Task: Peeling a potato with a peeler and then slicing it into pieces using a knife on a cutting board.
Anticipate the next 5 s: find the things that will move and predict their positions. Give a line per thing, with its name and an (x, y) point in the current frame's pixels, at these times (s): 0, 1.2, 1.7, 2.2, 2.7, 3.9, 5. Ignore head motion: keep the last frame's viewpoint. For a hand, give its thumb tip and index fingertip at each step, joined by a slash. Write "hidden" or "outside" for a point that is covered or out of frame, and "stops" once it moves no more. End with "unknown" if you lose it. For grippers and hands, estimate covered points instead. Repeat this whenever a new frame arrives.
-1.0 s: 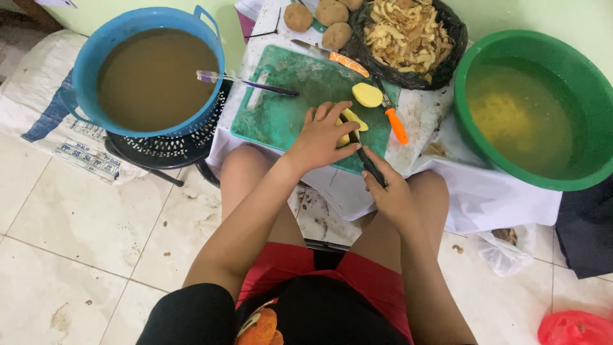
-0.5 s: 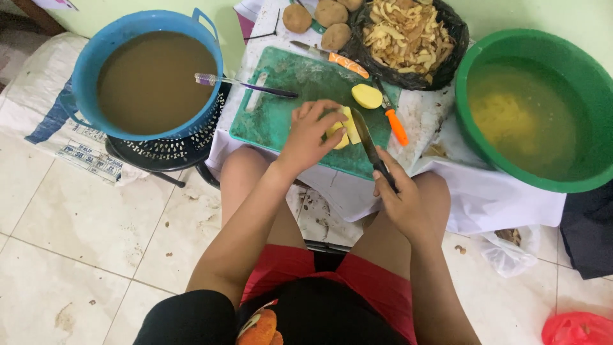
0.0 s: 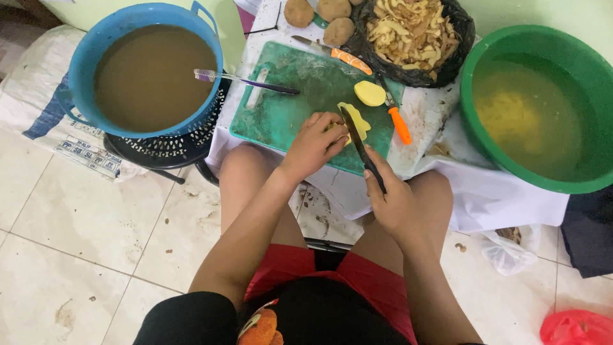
right hand: (368, 173)/(365, 146) (366, 170)/(364, 144) (361, 169)/(360, 143) (358, 173)/(356, 147) (366, 186)/(363, 159) (371, 177)/(369, 153) (355, 171)/(353, 146)

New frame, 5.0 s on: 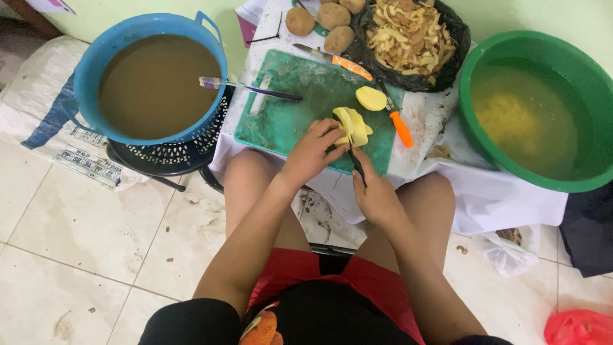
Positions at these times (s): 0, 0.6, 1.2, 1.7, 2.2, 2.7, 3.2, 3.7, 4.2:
black-handled kitchen knife: (353, 158) (361, 161) (357, 156) (355, 156) (360, 173) (359, 157) (357, 155) (352, 158) (360, 177)
right hand: (356, 172)/(353, 148) (366, 181)/(365, 158) (362, 179)/(360, 152) (353, 169)/(351, 144) (366, 201)/(365, 174) (365, 177)/(363, 148) (361, 179)/(359, 150) (355, 171)/(353, 147) (365, 202)/(364, 176)

